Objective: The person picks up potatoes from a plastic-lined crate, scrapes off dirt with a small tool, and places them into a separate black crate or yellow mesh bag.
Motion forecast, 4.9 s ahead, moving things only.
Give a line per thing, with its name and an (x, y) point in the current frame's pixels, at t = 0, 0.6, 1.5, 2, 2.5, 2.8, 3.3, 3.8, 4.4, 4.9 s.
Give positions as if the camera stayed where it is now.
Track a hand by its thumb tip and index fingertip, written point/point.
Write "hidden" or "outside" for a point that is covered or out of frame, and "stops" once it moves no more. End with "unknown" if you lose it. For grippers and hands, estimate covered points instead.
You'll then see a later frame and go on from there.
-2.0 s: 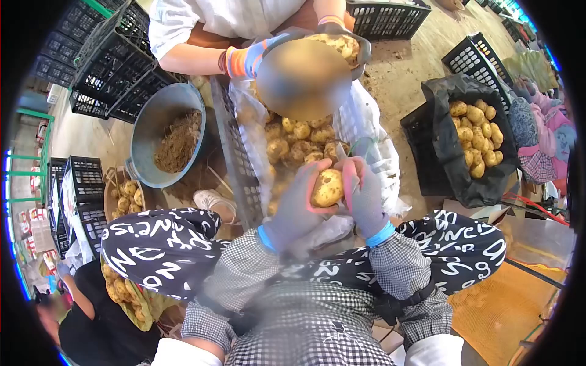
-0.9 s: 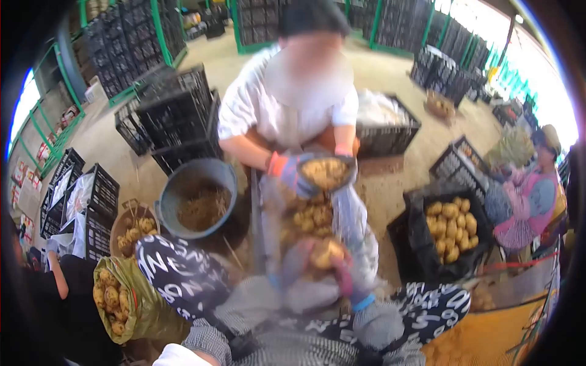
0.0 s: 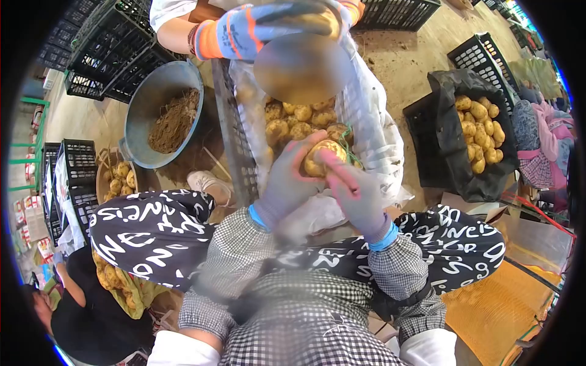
round yellow potato: (323, 158) (319, 160) (323, 164) (322, 161) (321, 168) (318, 165) (315, 168) (301, 166) (301, 158) (302, 162)
small scraper knife with green cord: (335, 163) (338, 159) (340, 163) (341, 163) hidden hidden hidden hidden (297, 105) (269, 80)
left hand: (328, 182)/(322, 135) (326, 183)/(321, 132) (325, 182)/(319, 139) (330, 183)/(321, 136) (333, 184)/(321, 150) (329, 186)/(318, 145) (328, 186)/(311, 146) (322, 191)/(309, 146) (317, 169)/(304, 143) (316, 169)/(303, 148)
right hand: (334, 179)/(329, 155) (337, 179)/(332, 153) (339, 178)/(332, 153) (341, 178)/(333, 156) (346, 174)/(338, 150) (337, 179)/(328, 160) (341, 174)/(335, 155) (335, 178)/(327, 157) (304, 133)/(299, 110) (277, 90)/(269, 86)

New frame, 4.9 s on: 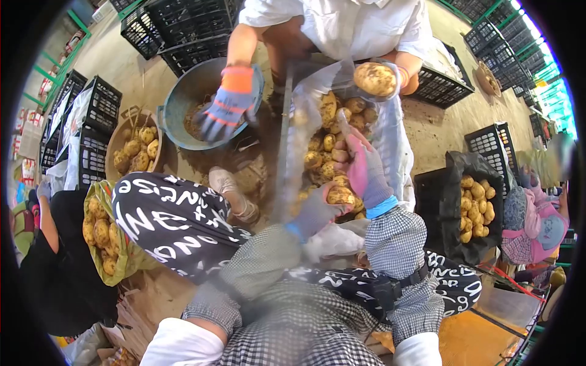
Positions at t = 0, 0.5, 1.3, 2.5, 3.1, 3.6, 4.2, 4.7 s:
round yellow potato: (341, 198) (343, 194) (351, 187) (377, 209) (380, 211) hidden hidden hidden
small scraper knife with green cord: (345, 125) (350, 126) (357, 127) hidden hidden hidden hidden (439, 204)
left hand: (352, 207)/(342, 187) (352, 205)/(343, 179) (355, 200)/(348, 167) (369, 233)/(374, 183) (370, 231)/(378, 188) (327, 171)/(331, 164) (317, 213)/(316, 206) (357, 217)/(350, 194)
right hand: (351, 136)/(341, 128) (349, 133)/(349, 117) (360, 140)/(358, 125) (372, 230)/(392, 192) (374, 227)/(381, 196) (543, 273)/(552, 270) (488, 235)/(486, 219) (426, 224)/(430, 209)

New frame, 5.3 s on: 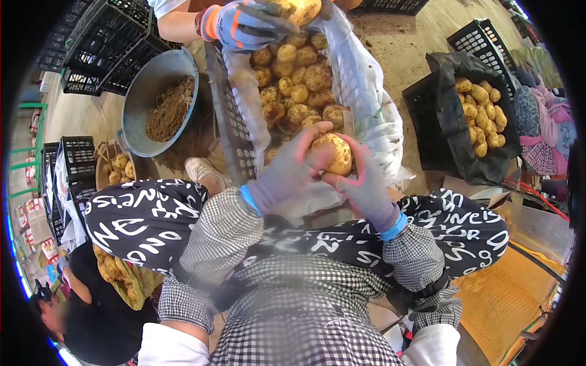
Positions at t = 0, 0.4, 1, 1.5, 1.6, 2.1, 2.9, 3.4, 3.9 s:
small yellow potato: (331, 155) (325, 163) (331, 146) (322, 155) (325, 148) (328, 145) (317, 145) (318, 142) (325, 139)
small scraper knife with green cord: (370, 123) (331, 134) hidden hidden hidden (345, 123) (326, 115) hidden hidden
left hand: (334, 152)/(330, 134) (316, 145)/(316, 147) (331, 143)/(320, 110) (312, 136)/(313, 126) (314, 135)/(318, 126) (314, 130)/(325, 132) (297, 117)/(323, 144) (308, 124)/(328, 131) (329, 159)/(326, 115)
right hand: (327, 181)/(337, 137) (323, 187)/(326, 147) (351, 155)/(323, 156) (336, 147)/(317, 156) (342, 141)/(324, 155) (339, 138)/(329, 131) (327, 148)/(320, 127) (340, 128)/(325, 124) (354, 130)/(333, 124)

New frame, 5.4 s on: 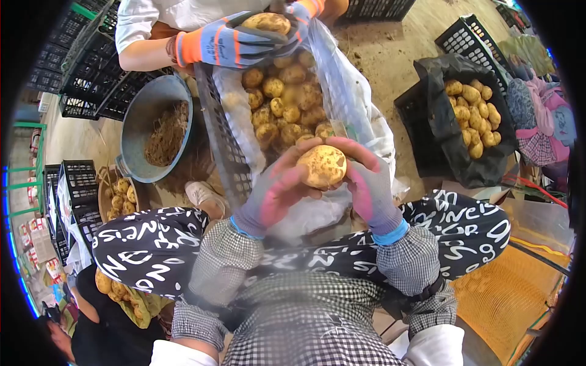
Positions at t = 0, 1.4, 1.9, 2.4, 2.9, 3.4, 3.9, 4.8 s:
small yellow potato: (322, 167) (304, 161) (305, 163) (306, 164) (315, 172) (311, 171) (318, 179) hidden
small scraper knife with green cord: (340, 131) (339, 160) (335, 168) (338, 166) hidden hidden hidden hidden
left hand: (303, 166)/(319, 141) (272, 156)/(302, 136) (280, 155)/(311, 144) (278, 153)/(307, 143) (289, 150)/(312, 167) (296, 166)/(295, 156) (307, 167)/(299, 155) (311, 134)/(325, 154)
right hand: (347, 156)/(332, 138) (344, 171)/(338, 146) (338, 179)/(329, 158) (340, 176)/(334, 155) (337, 171)/(326, 152) (329, 169)/(310, 161) (328, 170)/(317, 170) (380, 151)/(380, 133)

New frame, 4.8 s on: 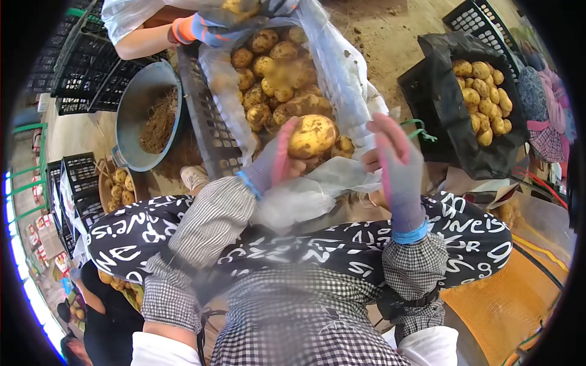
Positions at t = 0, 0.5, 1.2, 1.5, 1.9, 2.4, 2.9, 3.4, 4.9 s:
large oval potato: (311, 136) (294, 154) (293, 150) (292, 152) (291, 147) (286, 147) (287, 150) (292, 149) (293, 150)
small scraper knife with green cord: hidden hidden (329, 143) (310, 151) (288, 175) (301, 160) (298, 170) (336, 140) (325, 142)
left hand: (297, 118)/(315, 139) (275, 148)/(284, 134) (270, 138)/(287, 130) (268, 140)/(290, 132) (268, 141)/(287, 128) (267, 144)/(279, 130) (261, 142)/(290, 142) (270, 153)/(286, 134) (264, 160)/(281, 128)
right hand: (372, 139)/(374, 117) (315, 152)/(316, 137) (336, 137)/(333, 121) (309, 162)/(303, 132) (290, 183)/(283, 150) (299, 171)/(290, 141) (303, 171)/(296, 146) (327, 144)/(334, 117) (329, 155)/(327, 127)

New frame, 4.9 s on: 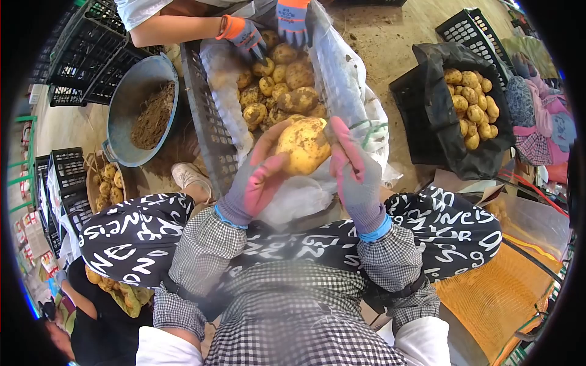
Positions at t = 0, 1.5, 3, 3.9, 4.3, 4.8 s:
large oval potato: (304, 146) (304, 160) (293, 152) (307, 145) (340, 151) (468, 111)
left hand: (279, 154)/(290, 125) (304, 174)/(299, 137) (262, 131)/(302, 137) (311, 172)/(299, 121) (321, 160)/(320, 126) (295, 145)/(286, 142)
right hand: (337, 152)/(336, 126) (323, 148)/(316, 132) (327, 153)/(325, 127) (336, 143)/(317, 134) (359, 159)/(334, 136) (487, 127)/(473, 106)

